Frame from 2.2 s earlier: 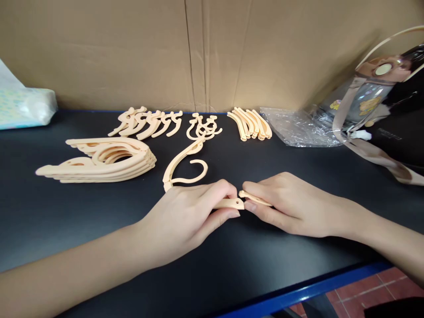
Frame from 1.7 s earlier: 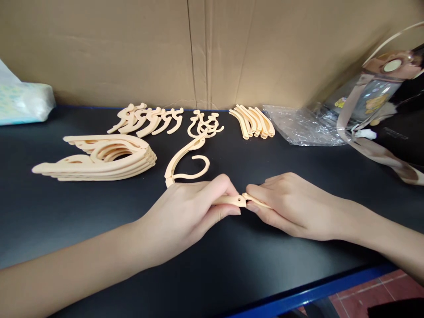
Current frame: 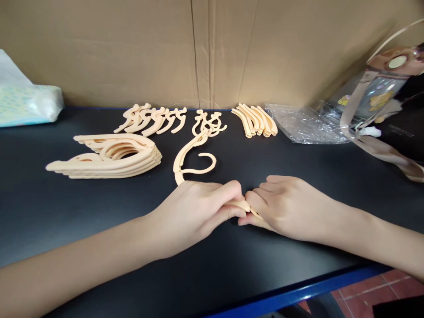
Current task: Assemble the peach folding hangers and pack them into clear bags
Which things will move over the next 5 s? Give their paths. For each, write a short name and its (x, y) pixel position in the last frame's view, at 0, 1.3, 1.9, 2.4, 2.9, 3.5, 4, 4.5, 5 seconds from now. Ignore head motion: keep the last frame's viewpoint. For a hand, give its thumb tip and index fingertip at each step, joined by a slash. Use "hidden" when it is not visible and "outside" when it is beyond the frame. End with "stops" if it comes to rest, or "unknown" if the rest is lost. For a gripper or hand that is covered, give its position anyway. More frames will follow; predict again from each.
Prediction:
peach folding hanger: (187, 178) (210, 191) (216, 192) (218, 188) (215, 193) (238, 198) (254, 204) (244, 202) (243, 198)
peach notched hanger end piece: (257, 214) (258, 169) (241, 184) (237, 185) (245, 191) (250, 185) (241, 185) hidden hidden
left hand: (241, 206)/(238, 215) (215, 179)/(219, 160) (217, 175)/(218, 163) (203, 172)/(213, 161) (184, 181)/(212, 158) (202, 184)/(234, 171) (238, 220)/(249, 175) (236, 220)/(245, 178) (234, 213)/(244, 179)
right hand: (239, 219)/(260, 213) (264, 195)/(269, 200) (267, 196)/(262, 200) (271, 189)/(256, 193) (268, 190)/(255, 191) (265, 167)/(248, 158) (257, 182)/(242, 176) (249, 207)/(243, 205) (245, 208)/(235, 200)

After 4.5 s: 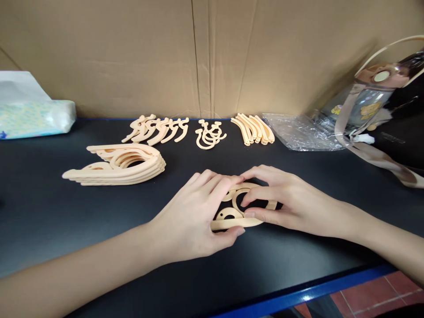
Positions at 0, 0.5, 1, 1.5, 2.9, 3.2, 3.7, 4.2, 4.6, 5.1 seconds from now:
peach folding hanger: (244, 207) (243, 203) (243, 207) (241, 205) (104, 153) (110, 157) (113, 159) stops
left hand: (237, 224)/(245, 184) (234, 218)/(243, 186) (236, 221)/(249, 188) (239, 218)/(249, 185) (103, 159)/(108, 124) (105, 164)/(112, 128) (112, 175)/(118, 139) (116, 169)/(118, 133) (115, 169)/(117, 131) (109, 159)/(108, 113)
right hand: (249, 211)/(243, 210) (245, 213)/(236, 205) (242, 233)/(242, 220) (242, 230)/(240, 217) (248, 180)/(242, 173) (245, 180)/(239, 175) (244, 185)/(237, 179) (244, 186)/(236, 181) (244, 187)/(237, 183) (244, 185)/(234, 180)

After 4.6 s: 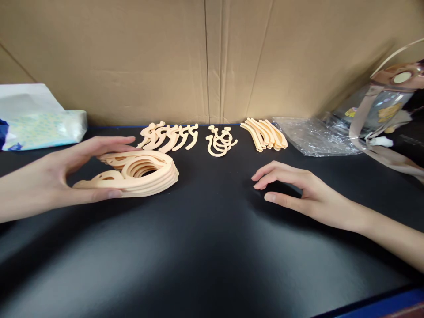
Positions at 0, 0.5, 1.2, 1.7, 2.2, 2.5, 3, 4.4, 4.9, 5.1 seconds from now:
peach notched hanger end piece: (193, 137) (193, 137) (190, 132) (218, 179) (249, 219) (245, 220) (243, 220) (241, 213) stops
peach notched hanger end piece: (184, 138) (184, 138) (181, 137) (211, 178) (244, 226) (240, 227) (239, 225) stops
peach hanger hook: hidden hidden hidden hidden (229, 140) (224, 138) (221, 111) (247, 215) stops
peach curved hanger arm: hidden hidden hidden hidden hidden hidden hidden (257, 134) (235, 163) (229, 181)
peach curved hanger arm: hidden hidden hidden hidden hidden hidden hidden (262, 133) (237, 158) (231, 174)
left hand: (132, 182)/(132, 140) (128, 172)/(126, 125) (201, 281)/(218, 240) (197, 258)/(216, 228) (222, 232)/(243, 218) (223, 230)/(240, 222) (223, 230)/(237, 222) (225, 227)/(238, 219) stops
right hand: (266, 199)/(257, 194) (264, 196)/(252, 190) (177, 158)/(179, 144) (227, 208)/(219, 192) (232, 144)/(230, 144) (223, 139)/(225, 143) (220, 119)/(225, 124) (257, 125)/(256, 118) (238, 163)/(229, 159) (232, 179)/(221, 176)

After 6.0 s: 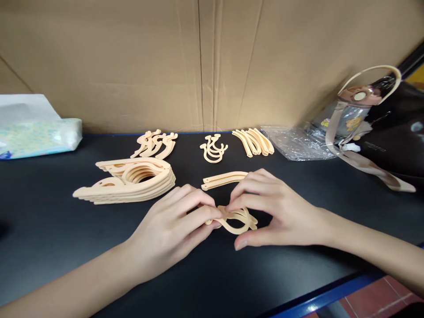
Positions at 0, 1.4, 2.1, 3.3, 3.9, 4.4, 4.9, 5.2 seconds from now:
peach notched hanger end piece: (235, 213) (238, 222) (243, 237) stops
peach notched hanger end piece: (235, 218) (234, 230) (243, 255) stops
peach hanger hook: (232, 227) (248, 170) (253, 169) (245, 168) (237, 179) (231, 185) stops
peach curved hanger arm: (227, 183) (227, 183) (215, 198) (214, 207) (216, 228) (207, 224) stops
left hand: (214, 218)/(224, 219) (227, 247)/(237, 230) (210, 209)/(209, 203) (202, 209)/(206, 209) (220, 232)/(222, 226) (213, 222)/(212, 227) (218, 221)/(213, 227) (219, 218)/(213, 226)
right hand: (233, 247)/(232, 216) (247, 174)/(240, 170) (249, 177)/(248, 170) (245, 197)/(243, 188) (239, 211)/(239, 207) (233, 216)/(232, 210) (231, 217)/(231, 213) (229, 220)/(231, 214)

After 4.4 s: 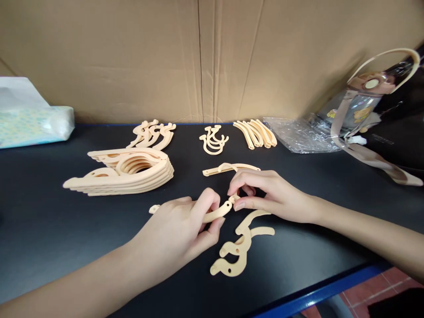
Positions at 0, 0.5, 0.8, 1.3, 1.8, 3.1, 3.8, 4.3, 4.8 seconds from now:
peach hanger hook: (232, 177) (231, 178) (230, 179) (235, 173) (209, 163) (221, 175) (225, 178) (228, 179) (230, 179)
peach curved hanger arm: (207, 216) (207, 215) (207, 215) (207, 215) (200, 203) (188, 231) (187, 241) (189, 243) (192, 243)
peach curved hanger arm: (231, 167) (231, 167) (231, 167) (231, 167) (233, 167) (252, 199) stops
left hand: (212, 215)/(212, 220) (217, 214)/(212, 220) (218, 211)/(212, 219) (218, 212)/(217, 213) (216, 199)/(213, 190) (222, 190)/(231, 206) (229, 207)/(241, 218) (231, 210)/(241, 219) (236, 218)/(247, 227)
right hand: (234, 209)/(233, 203) (231, 210)/(232, 206) (230, 213)/(231, 206) (229, 214)/(234, 207) (249, 176)/(252, 166) (235, 209)/(243, 213) (234, 218)/(235, 212) (235, 219)/(235, 211) (236, 225)/(233, 220)

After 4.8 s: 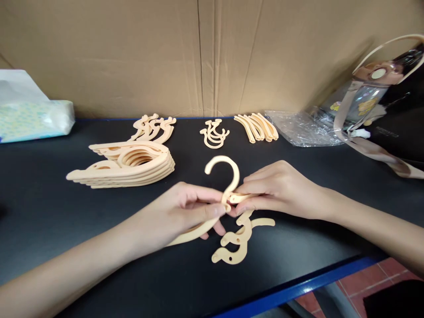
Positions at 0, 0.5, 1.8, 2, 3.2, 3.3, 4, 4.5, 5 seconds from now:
peach notched hanger end piece: (244, 222) (244, 222) (244, 222) (244, 222) (240, 231) (244, 231) (223, 202) (214, 213) (197, 191)
peach hanger hook: (230, 170) (226, 167) (234, 139) (244, 145) stops
peach curved hanger arm: (193, 233) (187, 232) (221, 188) (230, 176) (236, 182) (237, 182) (233, 177) (233, 177) (232, 183)
peach curved hanger arm: (253, 193) (254, 193) (260, 161) (269, 157) (278, 162) stops
left hand: (236, 208)/(247, 217) (228, 195)/(240, 191) (222, 198)/(229, 178) (212, 193)/(221, 177) (212, 202)/(229, 201) (212, 202)/(229, 201) (217, 206)/(223, 198) (224, 213)/(216, 212) (202, 189)/(193, 199)
right hand: (236, 214)/(233, 211) (237, 209)/(244, 204) (240, 166)/(247, 171) (250, 157)/(267, 163) (240, 251)/(241, 234) (242, 245)/(250, 239) (246, 206)/(238, 197) (233, 213)/(235, 211) (234, 187)/(230, 186)

